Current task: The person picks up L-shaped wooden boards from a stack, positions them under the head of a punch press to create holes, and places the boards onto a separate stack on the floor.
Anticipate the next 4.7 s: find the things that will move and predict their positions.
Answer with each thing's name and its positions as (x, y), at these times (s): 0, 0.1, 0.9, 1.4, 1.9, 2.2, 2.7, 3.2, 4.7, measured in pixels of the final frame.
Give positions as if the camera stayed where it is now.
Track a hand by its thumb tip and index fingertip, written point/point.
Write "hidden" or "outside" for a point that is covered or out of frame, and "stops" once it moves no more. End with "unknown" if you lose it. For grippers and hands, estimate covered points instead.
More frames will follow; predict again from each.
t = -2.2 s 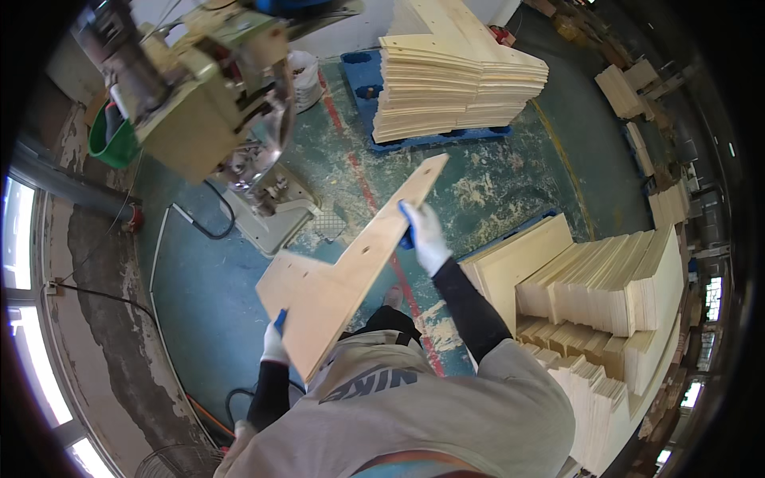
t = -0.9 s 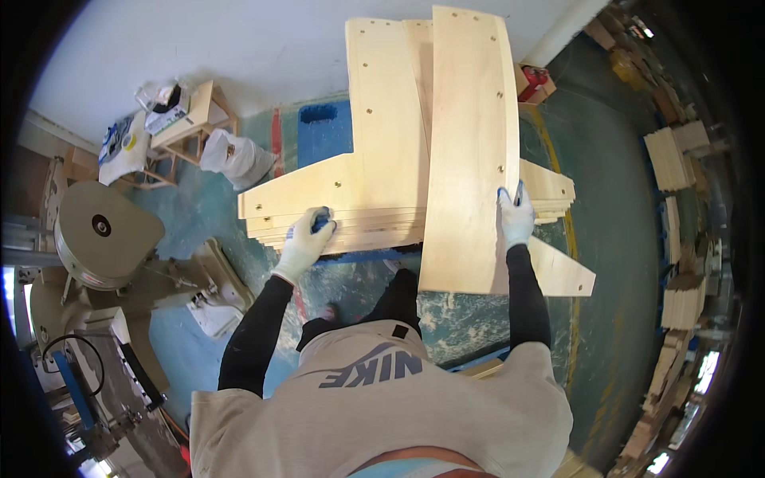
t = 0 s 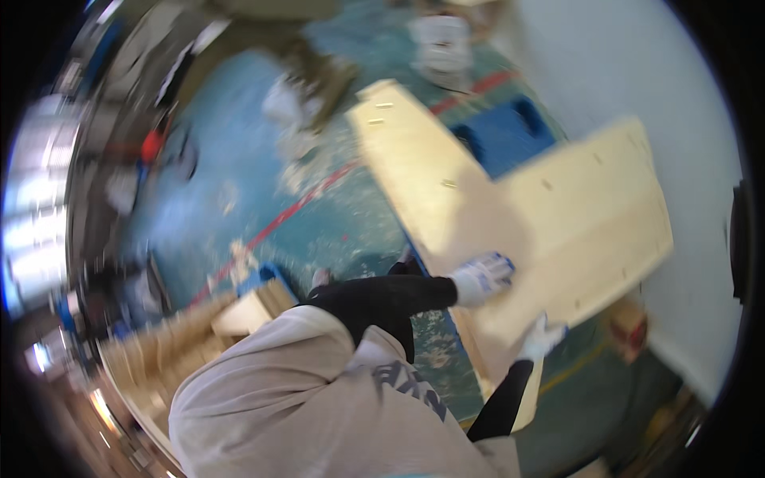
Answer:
L-shaped plywood board: (556, 295) (550, 291) hidden hidden hidden hidden (103, 248) stops
L-shaped plywood board: (249, 314) (249, 314) (269, 332) (261, 332) (172, 225) (144, 198) (179, 215) (164, 205) (130, 232)
left hand: (484, 303)/(508, 281) (478, 302)/(491, 282) (266, 328)/(259, 333) (271, 319)/(265, 321) (192, 256)/(191, 252) (192, 269)/(193, 265) (183, 215)/(182, 214) (140, 216)/(148, 203) (127, 173)/(130, 155)
right hand: (544, 313)/(563, 320) (555, 309)/(570, 314) (288, 309)/(290, 304) (273, 295)/(278, 293) (178, 173)/(170, 173) (141, 181)/(141, 176) (204, 236)/(201, 215) (223, 195)/(236, 193) (179, 292)/(189, 277)

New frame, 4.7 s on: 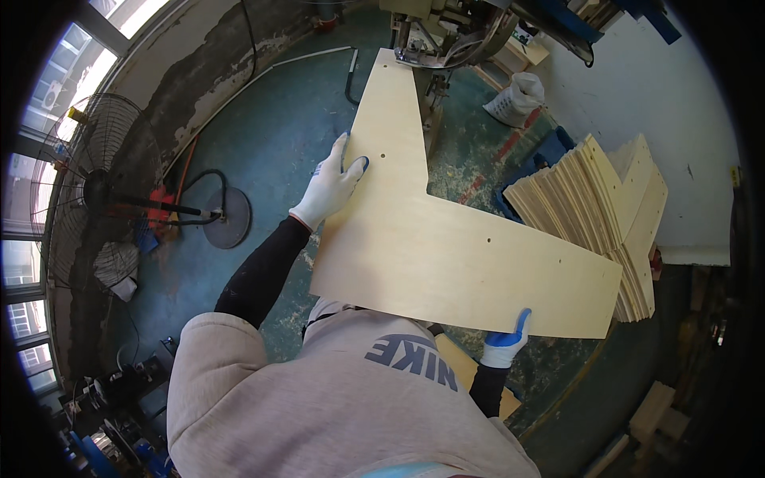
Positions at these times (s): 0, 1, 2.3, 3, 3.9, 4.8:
L-shaped plywood board: (442, 257) (451, 253) (455, 247) (461, 246) (441, 150) (444, 146)
left hand: (364, 162)/(343, 135) (378, 154)/(365, 127) (372, 180)/(360, 150) (371, 184)/(361, 154) (364, 95)/(369, 78) (361, 91)/(362, 75)
right hand: (530, 311)/(522, 293) (539, 310)/(532, 294) (546, 303)/(537, 286) (554, 298)/(545, 278) (539, 208)/(531, 198) (539, 213)/(530, 200)

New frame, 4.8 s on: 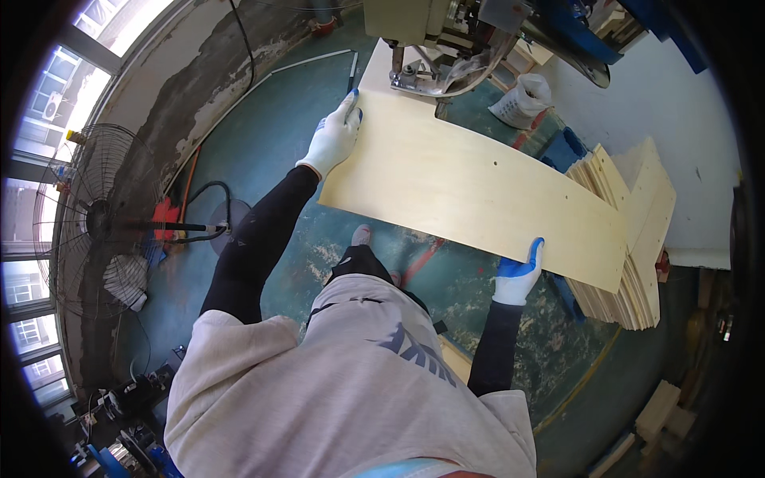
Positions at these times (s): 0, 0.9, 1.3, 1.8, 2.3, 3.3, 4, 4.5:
L-shaped plywood board: (445, 177) (354, 134) (357, 123) (357, 115) (355, 110) (297, 101) (301, 99) (315, 111)
left hand: (355, 118)/(354, 99) (274, 77)/(278, 63) (297, 71)/(291, 54) (282, 88)/(278, 67) (284, 77)/(281, 58) (233, 75)/(234, 60) stops
right hand: (543, 243)/(534, 228) (460, 204)/(454, 189) (455, 185)/(451, 174) (458, 186)/(455, 175) (516, 219)/(509, 202) (434, 178)/(439, 171) (433, 176)/(436, 169) (552, 178)/(563, 182)

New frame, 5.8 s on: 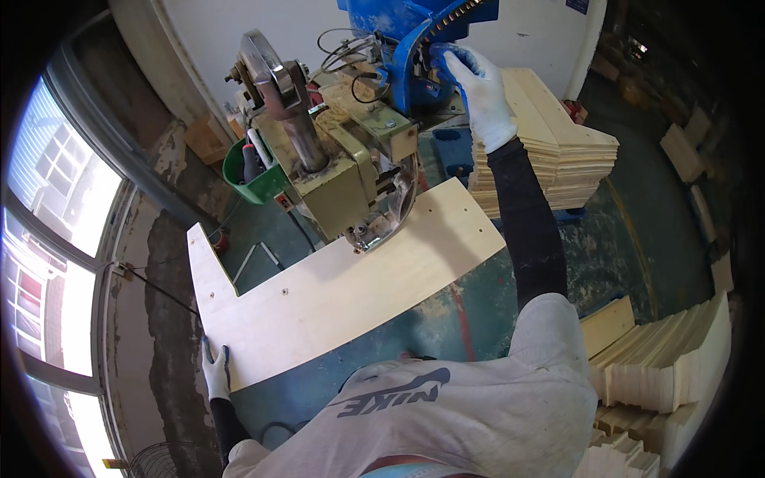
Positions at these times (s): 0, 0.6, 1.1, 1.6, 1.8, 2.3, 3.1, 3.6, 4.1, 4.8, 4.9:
left hand: (221, 349)/(206, 337) (222, 349)/(206, 337) (222, 350)/(206, 338) (224, 350)/(208, 337) (223, 350)/(208, 337) (223, 352)/(207, 340) (213, 323)/(203, 308) (215, 325)/(206, 313) stops
right hand: (448, 56)/(439, 51) (446, 31)/(437, 34) (423, 54)/(412, 55) (428, 49)/(421, 49) (482, 57)/(470, 51) (520, 217)/(536, 217) (504, 258)/(501, 249) (444, 155)/(444, 124) (436, 131)/(435, 94) (448, 152)/(457, 123) (455, 160)/(466, 133)

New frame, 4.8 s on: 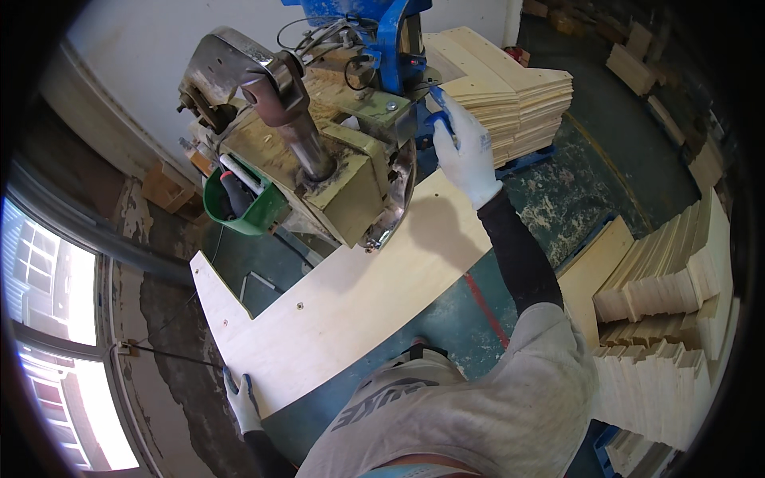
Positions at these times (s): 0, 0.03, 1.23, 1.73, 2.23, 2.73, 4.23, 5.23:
L-shaped plywood board: (323, 323) (323, 323) (321, 331) (300, 379) (292, 397) (303, 382) (317, 381) (288, 387)
left hand: (243, 377)/(227, 367) (243, 377)/(227, 367) (253, 364)/(240, 356) (222, 408)/(214, 403) (224, 440)/(220, 435) (232, 433)/(228, 429) (250, 437)/(245, 433) (230, 434)/(226, 431)
right hand: (441, 124)/(442, 93) (449, 130)/(453, 101) (507, 216)/(493, 206) (486, 271)/(470, 263) (454, 280)/(437, 274) (418, 263)/(434, 244) (381, 241)/(378, 237) (426, 268)/(431, 255)

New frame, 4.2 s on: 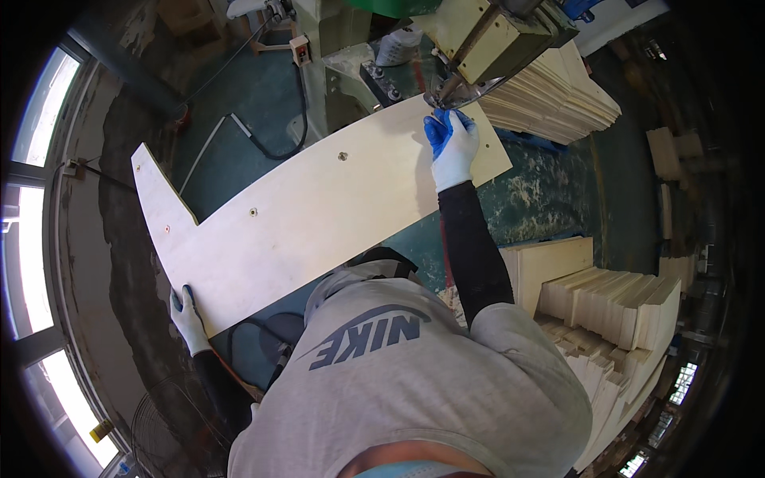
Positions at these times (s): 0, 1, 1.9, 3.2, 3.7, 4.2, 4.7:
L-shaped plywood board: (281, 237) (268, 225) (263, 210) (244, 237) (235, 264) (237, 233) (240, 225)
left hand: (184, 286)/(178, 282) (164, 278)/(159, 273) (154, 256)/(147, 251) (115, 279)/(108, 277) (134, 318)/(135, 316) (142, 291)/(142, 289) (142, 276)/(141, 274)
right hand: (450, 112)/(445, 107) (468, 160)/(472, 154) (467, 167)/(471, 160) (465, 196)/(446, 182) (446, 193)/(435, 180) (434, 157)/(429, 150) (432, 161)/(429, 155)

